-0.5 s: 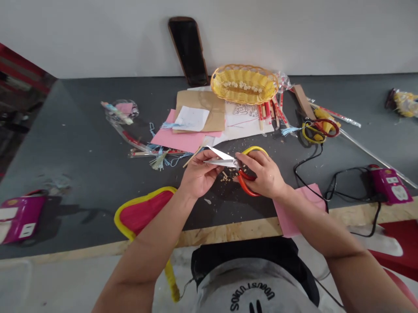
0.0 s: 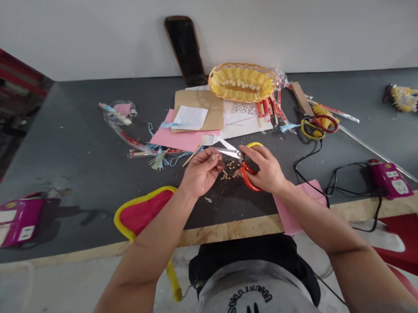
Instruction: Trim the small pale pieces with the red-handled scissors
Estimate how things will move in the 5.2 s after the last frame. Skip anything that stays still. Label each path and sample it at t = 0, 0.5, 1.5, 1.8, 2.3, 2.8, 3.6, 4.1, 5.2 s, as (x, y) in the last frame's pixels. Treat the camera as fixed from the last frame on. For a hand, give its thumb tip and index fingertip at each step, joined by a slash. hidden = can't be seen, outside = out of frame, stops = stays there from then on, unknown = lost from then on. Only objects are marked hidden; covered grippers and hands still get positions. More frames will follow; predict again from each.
red and yellow handled scissors: (242, 159) (239, 164) (238, 164) (239, 163) (238, 164) (237, 164) (250, 150) (254, 148) (239, 162)
small pale wooden piece: (219, 157) hidden hidden hidden hidden hidden (223, 158) (229, 161) hidden
left hand: (221, 156)/(217, 154) (223, 159)/(213, 154) (224, 161)/(210, 149) (222, 160)/(206, 153) (223, 160)/(207, 148) (224, 157)/(205, 142) (225, 159)/(221, 154) (225, 163)/(231, 162) (223, 157)/(212, 147)
right hand: (238, 169)/(237, 147) (235, 175)/(233, 153) (235, 177)/(233, 155) (239, 171)/(233, 155) (234, 176)/(234, 155) (233, 176)/(233, 154) (242, 161)/(245, 142) (246, 155)/(249, 139) (237, 171)/(235, 153)

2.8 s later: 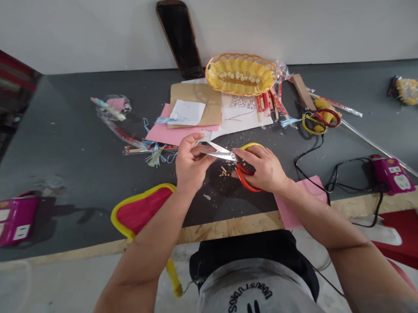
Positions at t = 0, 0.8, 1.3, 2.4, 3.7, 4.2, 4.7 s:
red and yellow handled scissors: (236, 160) (250, 146) (253, 144) (238, 159) stops
left hand: (222, 154)/(203, 137) (223, 155)/(220, 150) (223, 160)/(230, 158) (222, 154)/(210, 143) (223, 155)/(204, 144) (223, 156)/(201, 147) (224, 156)/(201, 148)
right hand: (232, 173)/(232, 150) (241, 157)/(244, 138) (245, 151)/(248, 135) (236, 168)/(234, 150) (235, 172)/(233, 153) (236, 171)/(232, 152) (239, 170)/(232, 152)

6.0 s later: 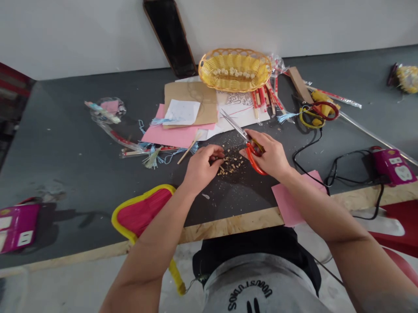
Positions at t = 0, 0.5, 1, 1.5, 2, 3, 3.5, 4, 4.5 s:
red and yellow handled scissors: (248, 143) (249, 142) (248, 143) (236, 157) (235, 158) (234, 158) (245, 145) (245, 146) (235, 159)
left hand: (221, 161)/(223, 153) (216, 158)/(220, 156) (221, 156)/(222, 157) (216, 149)/(213, 149) (213, 148)/(211, 152) (214, 149)/(212, 153) (218, 158)/(221, 160) (219, 164)/(223, 168) (215, 153)/(213, 150)
right hand: (243, 150)/(243, 132) (242, 149)/(244, 132) (241, 151)/(242, 133) (231, 168)/(229, 147) (233, 166)/(229, 147) (231, 168)/(229, 148) (239, 153)/(240, 135) (239, 154)/(240, 136) (231, 170)/(230, 148)

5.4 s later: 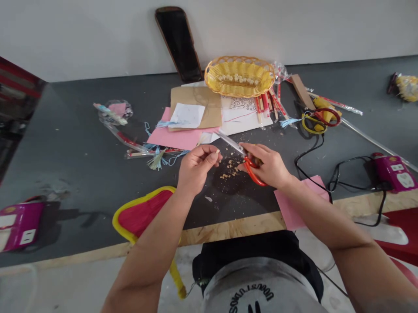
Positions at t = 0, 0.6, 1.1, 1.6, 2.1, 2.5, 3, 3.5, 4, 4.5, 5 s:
red and yellow handled scissors: (245, 156) (240, 161) (240, 162) (242, 161) (261, 137) stops
small pale wooden piece: (218, 152) (223, 158) (223, 157) (219, 156) (218, 148) (221, 152) (218, 149) (207, 144) (218, 148) (222, 152) (232, 161)
left hand: (221, 153)/(218, 152) (227, 155)/(223, 154) (227, 155)/(222, 155) (223, 153)/(218, 153) (222, 153)/(219, 148) (226, 155)/(224, 149) (222, 152)/(219, 147) (212, 146)/(208, 144) (222, 151)/(219, 148) (227, 154)/(223, 150) (237, 163)/(233, 161)
right hand: (238, 167)/(238, 146) (235, 173)/(234, 152) (234, 174)/(234, 154) (237, 173)/(235, 150) (263, 149)/(264, 128) (247, 157)/(242, 158) (245, 162)/(243, 166) (245, 158)/(237, 157) (241, 153)/(234, 148) (237, 153)/(235, 156) (237, 160)/(234, 162)

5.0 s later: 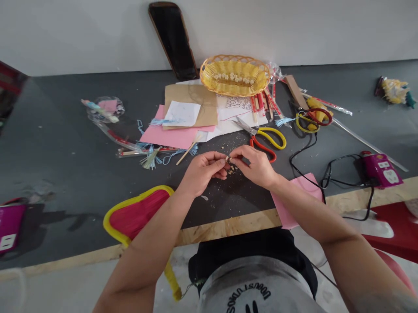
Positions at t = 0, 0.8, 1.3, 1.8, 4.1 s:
small pale wooden piece: (227, 159) (229, 161) (230, 161) (229, 161) (213, 147)
left hand: (232, 161)/(228, 160) (233, 163)/(230, 165) (233, 163)/(230, 164) (233, 163)/(229, 163) (217, 148)/(214, 148)
right hand: (232, 158)/(230, 160) (233, 160)/(227, 156) (233, 160)/(228, 157) (232, 161)/(231, 164) (242, 156)/(250, 122)

